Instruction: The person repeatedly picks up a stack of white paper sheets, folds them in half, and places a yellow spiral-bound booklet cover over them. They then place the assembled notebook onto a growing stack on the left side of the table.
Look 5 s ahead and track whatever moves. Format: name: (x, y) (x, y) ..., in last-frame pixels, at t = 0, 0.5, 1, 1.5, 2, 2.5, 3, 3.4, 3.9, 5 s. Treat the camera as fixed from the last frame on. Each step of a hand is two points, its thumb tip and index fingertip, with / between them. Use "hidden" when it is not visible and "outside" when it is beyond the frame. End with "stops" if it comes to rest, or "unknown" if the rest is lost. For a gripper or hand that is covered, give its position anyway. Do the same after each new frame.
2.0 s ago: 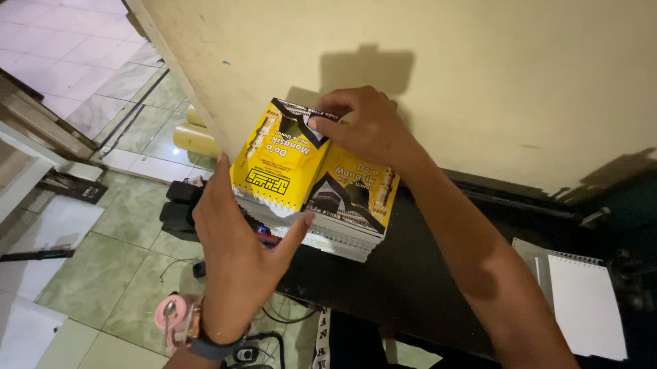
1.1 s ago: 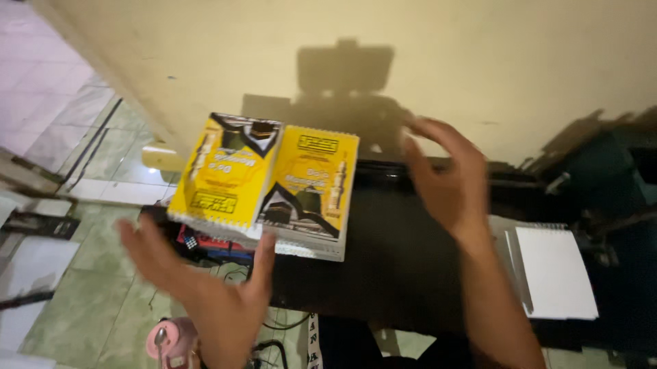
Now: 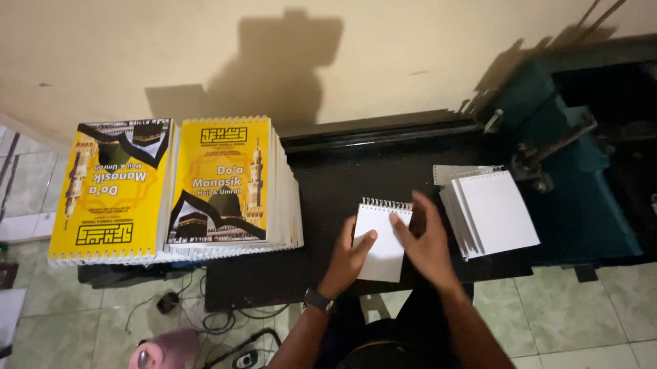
spiral booklet with yellow cover and white pages: (381, 241) (370, 247) (370, 248) (371, 247) (366, 209) (366, 203) (361, 173) stops
left hand: (379, 232)/(373, 220) (366, 237)/(359, 226) (368, 235)/(363, 227) (369, 235)/(358, 224) (368, 261)/(356, 225) (356, 240)/(354, 222) (351, 201)/(348, 187) (353, 206)/(353, 192) stops
right hand: (391, 217)/(416, 194) (375, 216)/(373, 207) (379, 216)/(375, 201) (364, 217)/(359, 208) (359, 185)/(354, 179) (386, 244)/(387, 220) (376, 202)/(374, 191) stops

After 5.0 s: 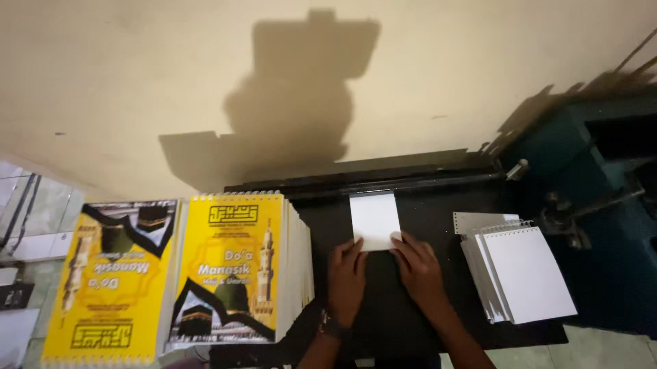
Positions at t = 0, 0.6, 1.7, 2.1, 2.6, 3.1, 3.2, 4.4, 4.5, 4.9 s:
spiral booklet with yellow cover and white pages: (375, 220) (382, 250) (401, 300) (399, 299) (400, 297) (403, 296) (403, 296) (376, 305) (376, 308) (374, 322)
left hand: (364, 254)/(362, 239) (370, 301)/(364, 269) (374, 292)/(361, 288) (365, 286)/(365, 282) (370, 284)/(359, 279) (373, 290)/(363, 288) (372, 291)/(362, 287) (354, 292)/(390, 290) (354, 293)/(391, 291) (356, 312)/(395, 323)
right hand: (395, 251)/(394, 240) (396, 262)/(396, 251) (408, 290)/(426, 285) (406, 287)/(421, 286) (407, 287)/(424, 284) (404, 288)/(423, 286) (406, 288)/(424, 287) (379, 363)/(378, 314) (385, 368)/(381, 314) (448, 286)/(456, 285)

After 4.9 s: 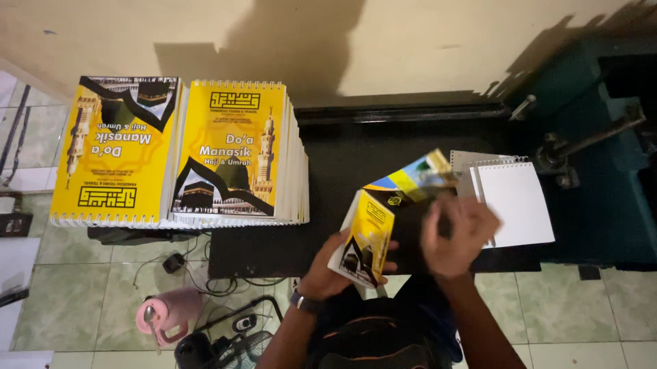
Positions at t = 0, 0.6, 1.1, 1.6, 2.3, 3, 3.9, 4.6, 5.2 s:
spiral booklet with yellow cover and white pages: (365, 236) (385, 235) (390, 227) (206, 100) (107, 152) (101, 151) (91, 144) (79, 157) (93, 154)
left hand: (349, 226)/(385, 238) (315, 218)/(359, 219) (361, 236)/(362, 208) (351, 242)/(351, 226) (269, 287)/(285, 281) (166, 209)/(6, 208) (143, 203)/outside (168, 211)/outside (168, 215)/outside
right hand: (439, 205)/(446, 202) (416, 232)/(414, 220) (420, 235)/(411, 222) (263, 104)/(259, 95) (143, 137)/(166, 86) (442, 153)/(454, 126) (459, 213)/(495, 188) (187, 207)/(11, 177) (176, 193)/(58, 187)

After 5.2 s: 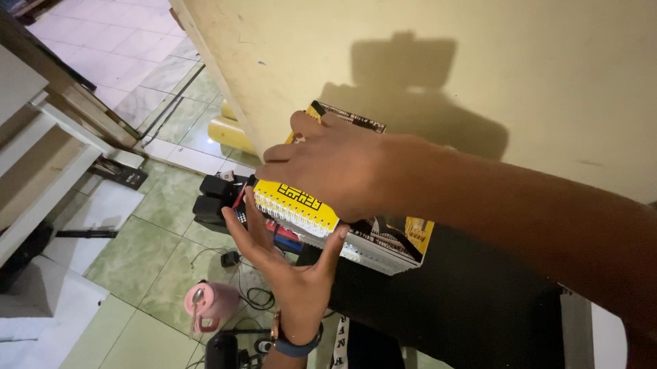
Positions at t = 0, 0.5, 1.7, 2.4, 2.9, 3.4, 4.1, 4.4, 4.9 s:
spiral booklet with yellow cover and white pages: (610, 338) (610, 338) (610, 338) (610, 338) (610, 338) outside (534, 336) (526, 327) (534, 324)
left hand: (340, 231)/(226, 211) (338, 229)/(229, 207) (355, 246)/(299, 197) (351, 237)/(296, 198) (436, 340)/(450, 342) (495, 329)/(495, 304) (470, 307)/(466, 303) (464, 301)/(461, 298) (474, 299)/(466, 302)
right hand: (342, 214)/(272, 181) (344, 223)/(267, 185) (338, 117)/(346, 130) (331, 92)/(356, 140) (561, 277)/(648, 280) (564, 343)/(603, 320) (490, 304)/(488, 289) (497, 304)/(494, 294) (478, 290)/(476, 278)

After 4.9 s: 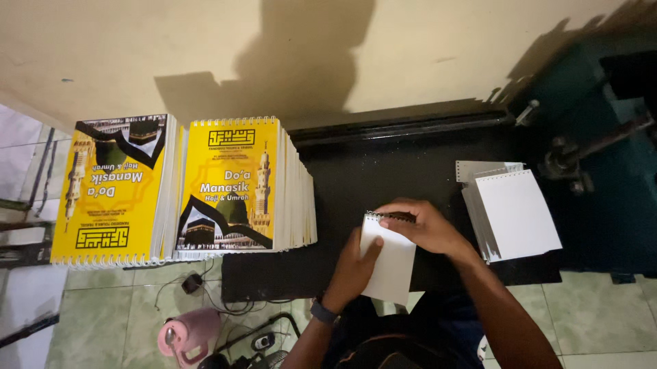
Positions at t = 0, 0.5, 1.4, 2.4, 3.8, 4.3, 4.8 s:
spiral booklet with yellow cover and white pages: (388, 257) (381, 212) (375, 171) (378, 168) (377, 166) (381, 187) (394, 237)
left hand: (379, 234)/(378, 237) (387, 243)/(365, 211) (375, 196)/(366, 177) (369, 197)/(368, 184) (368, 198)/(367, 185) (371, 231)/(368, 209) (357, 232)/(357, 227)
right hand: (379, 224)/(375, 214) (374, 184)/(369, 177) (385, 199)/(386, 181) (392, 197)/(393, 184) (390, 194)/(396, 182) (384, 202)/(395, 191) (408, 233)/(410, 220)

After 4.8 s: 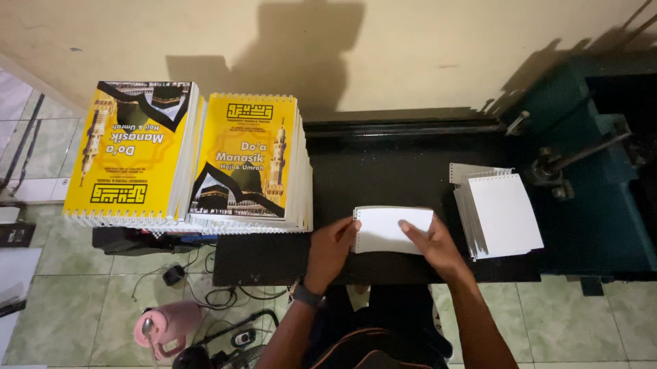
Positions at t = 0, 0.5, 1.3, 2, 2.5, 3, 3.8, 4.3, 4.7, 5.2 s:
spiral booklet with yellow cover and white pages: (392, 230) (398, 237) (404, 227) (371, 245) (375, 262) (394, 204) (158, 160) (93, 143) (107, 156) (97, 160)
left hand: (357, 222)/(356, 219) (373, 235)/(357, 232) (377, 234)/(363, 232) (359, 211)/(392, 225) (368, 242)/(400, 254) (366, 242)/(361, 220) (93, 223)/(46, 199) (44, 143)/(55, 125) (61, 147)/(19, 117) (145, 190)/(37, 140)
right hand: (405, 226)/(407, 215) (406, 233)/(420, 228) (414, 223)/(426, 219) (388, 288)/(386, 240) (389, 242)/(391, 221) (416, 224)/(421, 218) (392, 241)/(390, 234) stops

